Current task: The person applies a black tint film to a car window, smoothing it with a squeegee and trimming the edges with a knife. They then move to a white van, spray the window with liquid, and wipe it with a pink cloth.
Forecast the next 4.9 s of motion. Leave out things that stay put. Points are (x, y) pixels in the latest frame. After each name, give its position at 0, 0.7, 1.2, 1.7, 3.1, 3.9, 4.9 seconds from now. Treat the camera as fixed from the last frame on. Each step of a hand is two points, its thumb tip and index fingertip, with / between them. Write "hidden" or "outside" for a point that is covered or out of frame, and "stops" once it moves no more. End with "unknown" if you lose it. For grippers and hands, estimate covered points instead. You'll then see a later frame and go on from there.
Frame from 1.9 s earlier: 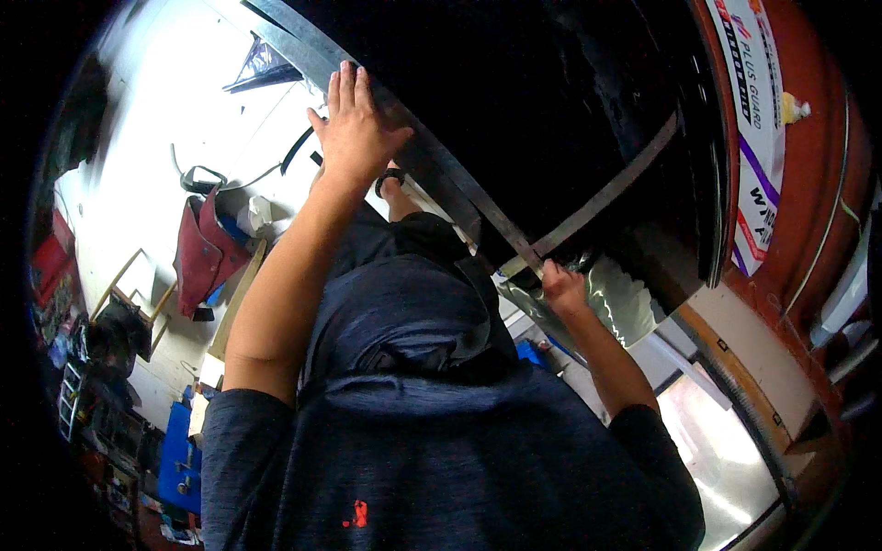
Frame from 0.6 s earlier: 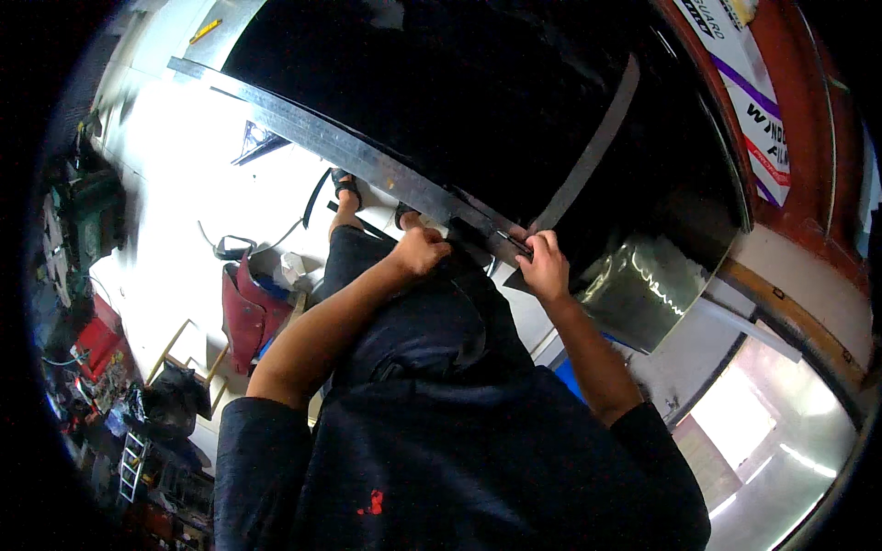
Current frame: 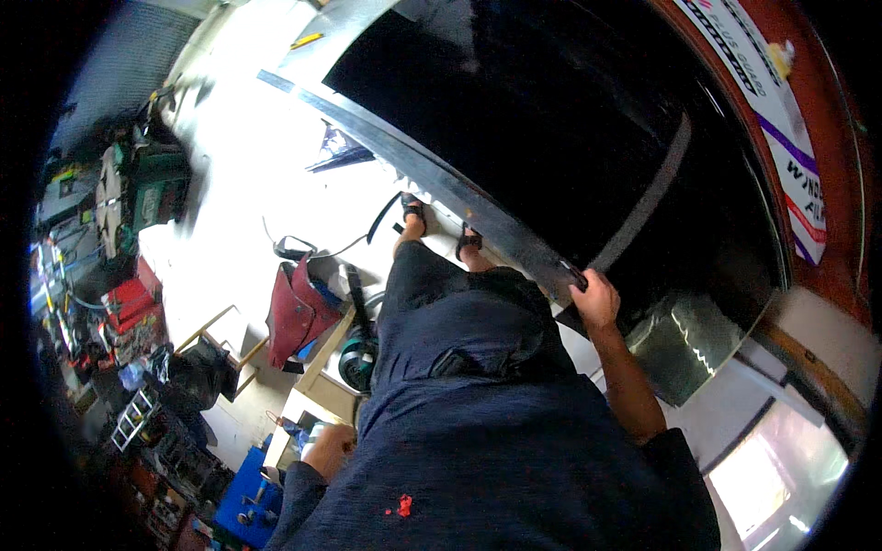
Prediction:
long steel ruler: (434, 179) (450, 197) (506, 250) (607, 277) (675, 234) stops
cut piece of black tint film: (510, 124) (510, 124) (510, 124) (510, 124) (509, 111) (513, 82) (469, 112)
slim utility knife: (573, 274) (595, 285) (620, 339) (611, 364) (645, 304) (594, 259) (585, 271)
left hand: (346, 405)/(343, 411) (336, 192)/(365, 186) (357, 139)/(372, 136) (565, 203)/(566, 205) (349, 96)/(331, 80) (357, 62)/(356, 66) (293, 159)/(294, 162)
right hand: (573, 288)/(586, 278) (593, 295)/(602, 288) (614, 344)/(626, 332) (607, 367)/(620, 361) (647, 300)/(654, 301) (582, 260)/(594, 267) (573, 270)/(581, 266)

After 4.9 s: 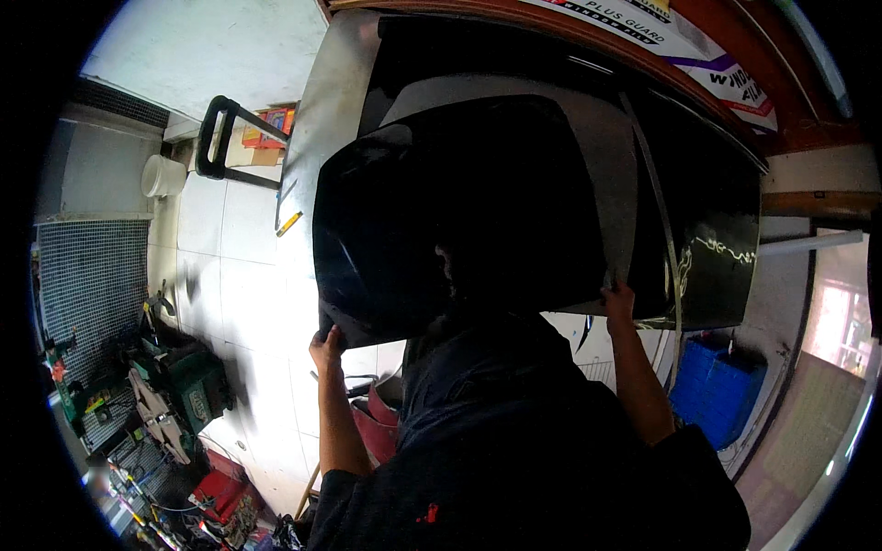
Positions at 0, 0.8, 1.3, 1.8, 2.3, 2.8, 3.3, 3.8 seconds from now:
cut piece of black tint film: (462, 220) (479, 218) (454, 243) (474, 224) (487, 212) (511, 217) (501, 216) (502, 198)
slim utility knife: (612, 281) (630, 274) (627, 234) (592, 98) (606, 242) (629, 250) (642, 172) (623, 110)
left hand: (336, 326)/(336, 327) (353, 339)/(352, 333) (389, 395)/(387, 396) (493, 387)/(494, 381) (540, 378)/(545, 380) (538, 373)/(536, 374) (505, 312)/(505, 318) (520, 295)/(523, 309)
right hand: (603, 286)/(606, 278) (623, 274)/(624, 271) (616, 236)/(621, 229) (590, 101)/(587, 97) (603, 246)/(606, 241) (631, 265)/(628, 245) (644, 190)/(636, 171) (628, 119)/(621, 107)

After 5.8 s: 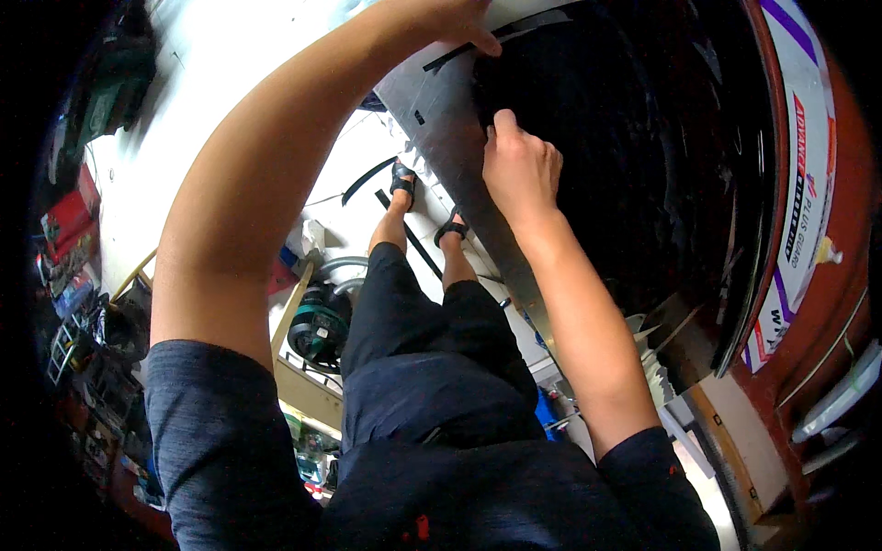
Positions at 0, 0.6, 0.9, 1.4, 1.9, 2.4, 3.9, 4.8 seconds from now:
cut piece of black tint film: (613, 165) (613, 165) (613, 165) (613, 165) (613, 165) (613, 165) (613, 165) (619, 226)
slim utility knife: (488, 127) (503, 159) (505, 163) (516, 179) (530, 214) (537, 246) (564, 314) (579, 334)
left hand: (486, 52)/(452, 18) (487, 52)/(454, 22) (495, 66)/(459, 33) (481, 69)/(457, 28) (479, 67)/(456, 30) (479, 66)/(454, 31) (494, 119)/(471, 44) (455, 82)/(448, 66)
right hand: (495, 131)/(502, 132) (507, 164)/(515, 167) (510, 166)/(516, 168) (518, 185)/(524, 183) (530, 222)/(538, 224) (539, 256)/(547, 258) (565, 321)/(570, 324) (577, 347)/(582, 346)

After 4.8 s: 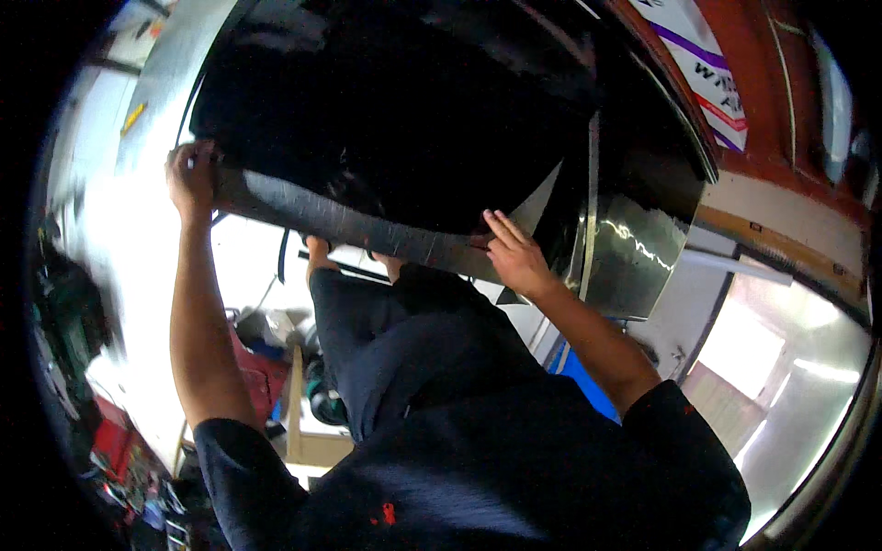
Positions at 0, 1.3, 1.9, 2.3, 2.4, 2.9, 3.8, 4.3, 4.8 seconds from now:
cut piece of black tint film: (400, 117) (403, 110) (381, 128) (370, 140) (350, 127) (268, 108) (247, 85) stops
slim utility knife: (482, 240) (524, 239) (518, 250) (528, 187) (493, 132) (279, 14) (289, 25) (299, 14) (296, 9)
left hand: (208, 145)/(200, 141) (251, 194)/(223, 155) (235, 233)/(209, 222) (274, 271)/(267, 268) (261, 257)/(243, 244) (320, 70)/(289, 36) (320, 74)/(287, 41) stops
right hand: (492, 253)/(495, 249) (504, 264)/(505, 259) (510, 259)/(515, 242) (519, 198)/(526, 189) (487, 138)/(490, 126) (290, 13)/(286, 9) (306, 19)/(303, 18) (317, 10)/(314, 9) outside

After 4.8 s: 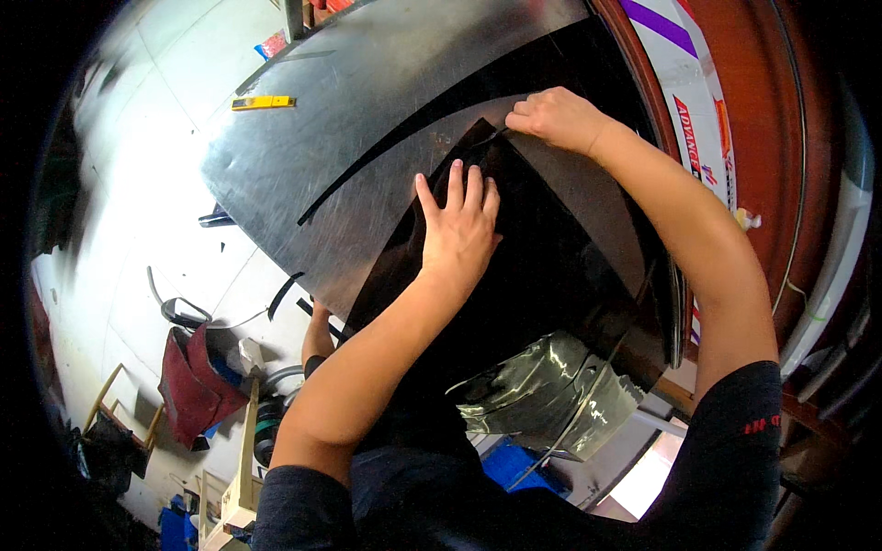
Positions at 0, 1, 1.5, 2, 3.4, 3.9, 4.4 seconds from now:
long steel ruler: (601, 379) (601, 379) (583, 355) (580, 347) (451, 38) hidden hidden
cut piece of black tint film: (510, 269) (551, 330) (570, 305) hidden outside outside outside
slim utility knife: (499, 132) (554, 402) (568, 378) (560, 382) (351, 119) (239, 457) (365, 531)
left hand: (495, 235)/(491, 180) (451, 189)/(439, 126) unknown
right hand: (526, 125)/(523, 122) (550, 409)/(549, 409) (557, 385)/(567, 383) (558, 383)/(574, 378) (353, 154)/(361, 129) (242, 457)/(246, 450) (367, 531)/(365, 528)

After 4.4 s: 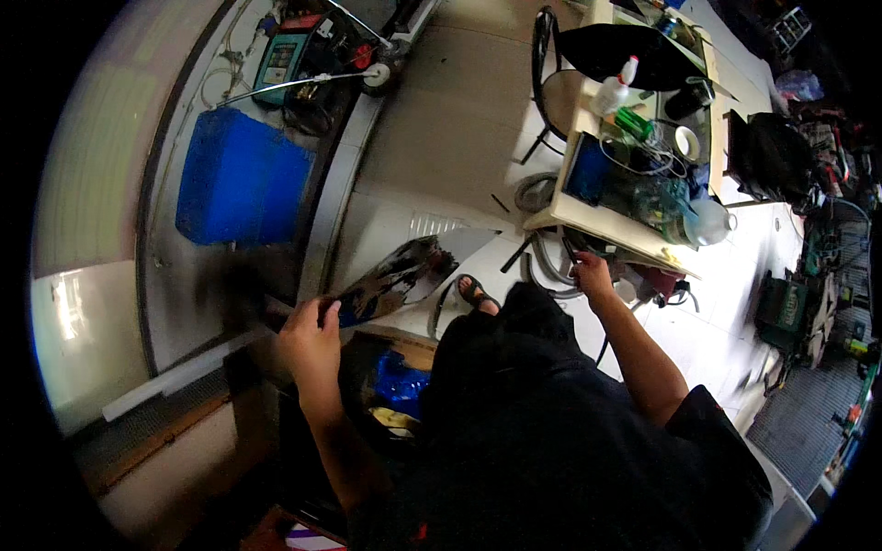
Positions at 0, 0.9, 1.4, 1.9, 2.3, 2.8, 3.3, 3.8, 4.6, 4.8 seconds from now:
cut piece of black tint film: (379, 282) outside outside outside outside hidden hidden hidden hidden hidden
slim utility knife: (571, 252) (521, 43) (526, 2) outside outside hidden hidden hidden hidden hidden
left hand: (332, 306)/(323, 302) outside outside outside unknown
right hand: (575, 269)/(570, 258) (516, 45)/(519, 47) (519, 2)/(520, 3) outside outside unknown

